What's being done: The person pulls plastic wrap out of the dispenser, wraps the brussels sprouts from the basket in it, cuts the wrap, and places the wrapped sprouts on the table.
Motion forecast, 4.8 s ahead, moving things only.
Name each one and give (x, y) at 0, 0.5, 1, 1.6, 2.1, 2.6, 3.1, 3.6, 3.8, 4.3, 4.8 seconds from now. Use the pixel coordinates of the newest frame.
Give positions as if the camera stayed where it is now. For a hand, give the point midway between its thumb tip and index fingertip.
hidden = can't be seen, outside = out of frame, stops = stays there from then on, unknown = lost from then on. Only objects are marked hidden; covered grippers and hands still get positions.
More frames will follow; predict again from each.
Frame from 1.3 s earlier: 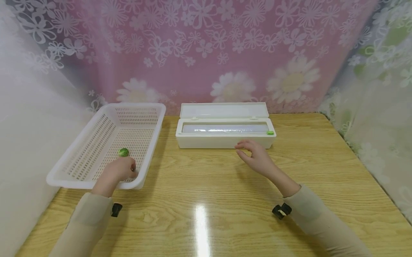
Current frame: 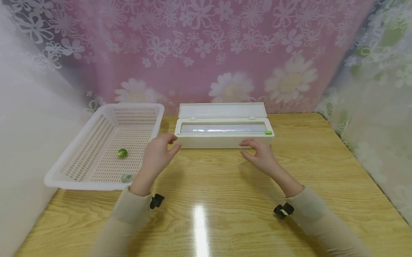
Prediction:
left hand: (183, 142) (196, 140) (190, 134) (188, 130) (190, 132) (188, 127) (186, 124) (190, 123) (193, 125) (191, 127) (191, 128)
right hand: (244, 148) (255, 143) (263, 131) (262, 130) (262, 130) (264, 126) (266, 121) (263, 120) (262, 120) (266, 121) (265, 126)

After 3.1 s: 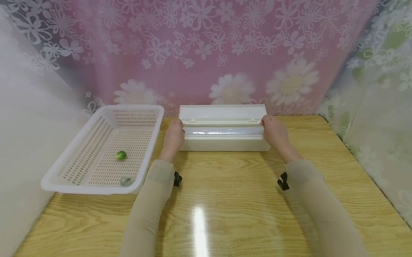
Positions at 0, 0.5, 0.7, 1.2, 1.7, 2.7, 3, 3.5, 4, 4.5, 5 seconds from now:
clear plastic wrap sheet: hidden hidden hidden hidden hidden (223, 132) (224, 131) (225, 128) (224, 125) (225, 122) (225, 118)
left hand: (186, 126) (190, 125) (193, 127) (191, 129) (191, 131) (187, 123) (191, 128) (194, 123) (192, 115) (190, 108) (188, 101)
right hand: (268, 124) (264, 123) (263, 123) (267, 124) (267, 129) (265, 128) (263, 125) (263, 120) (264, 113) (267, 107) (272, 101)

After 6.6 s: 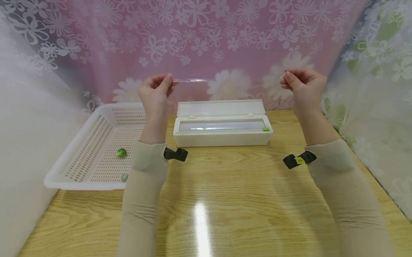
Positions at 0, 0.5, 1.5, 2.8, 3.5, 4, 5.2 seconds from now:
clear plastic wrap sheet: (225, 102) (224, 116) (223, 156) (224, 166) stops
left hand: (176, 75) (178, 95) (176, 178) (188, 200) (185, 202) (185, 191) (151, 160)
right hand: (288, 71) (276, 102) (271, 186) (274, 200) (277, 200) (274, 185) (247, 168)

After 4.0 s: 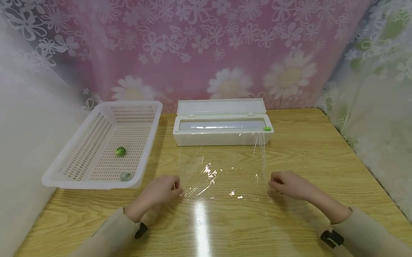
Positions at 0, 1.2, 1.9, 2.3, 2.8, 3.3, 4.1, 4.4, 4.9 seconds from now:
left hand: (185, 191) (150, 159) (86, 161) (82, 165) stops
right hand: (274, 185) (247, 168) (207, 163) (178, 156) (146, 150) (123, 151) (119, 155) (123, 157) (128, 157)

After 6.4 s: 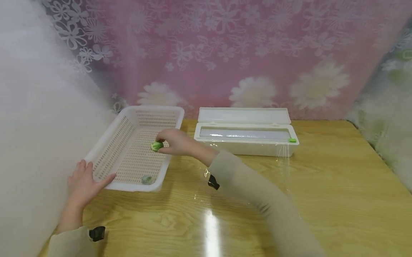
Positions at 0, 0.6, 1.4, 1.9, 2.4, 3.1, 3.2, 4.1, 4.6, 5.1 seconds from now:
bright green brussels sprout: (156, 146) (218, 167) (241, 187) stops
clear plastic wrap sheet: (254, 166) (254, 166) (254, 166) (254, 166) (254, 166) (247, 177) (246, 177) (244, 170) stops
left hand: (108, 168) (106, 169) (106, 168) (105, 167) (137, 162) (209, 205) (206, 205) (200, 186) (204, 177) (235, 188)
right hand: (163, 148) (222, 169) (245, 189) (244, 191) (244, 189) (281, 218) (287, 219) (289, 195) (282, 188) (281, 188)

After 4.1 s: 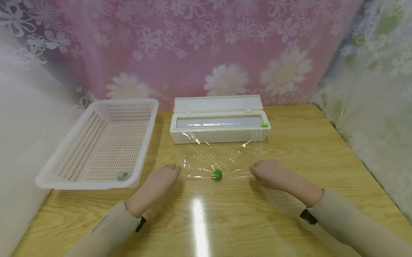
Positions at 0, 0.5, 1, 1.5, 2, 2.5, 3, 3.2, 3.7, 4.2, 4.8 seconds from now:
bright green brussels sprout: (217, 175) (217, 175) (217, 175) (220, 171) (219, 166) (217, 160) (218, 156) stops
clear plastic wrap sheet: (219, 156) (219, 154) (219, 154) (219, 153) (219, 149) (219, 147) (219, 146) (219, 146) (218, 147) (224, 151) (223, 151)
left hand: (179, 176) (183, 167) (213, 174) (221, 174) (222, 167) (221, 160) (219, 157) (217, 154) (217, 155) (218, 154) (247, 128)
right hand: (263, 176) (256, 170) (256, 170) (252, 164) (228, 168) (223, 164) (221, 158) (221, 156) (223, 152) (259, 124) (264, 127)

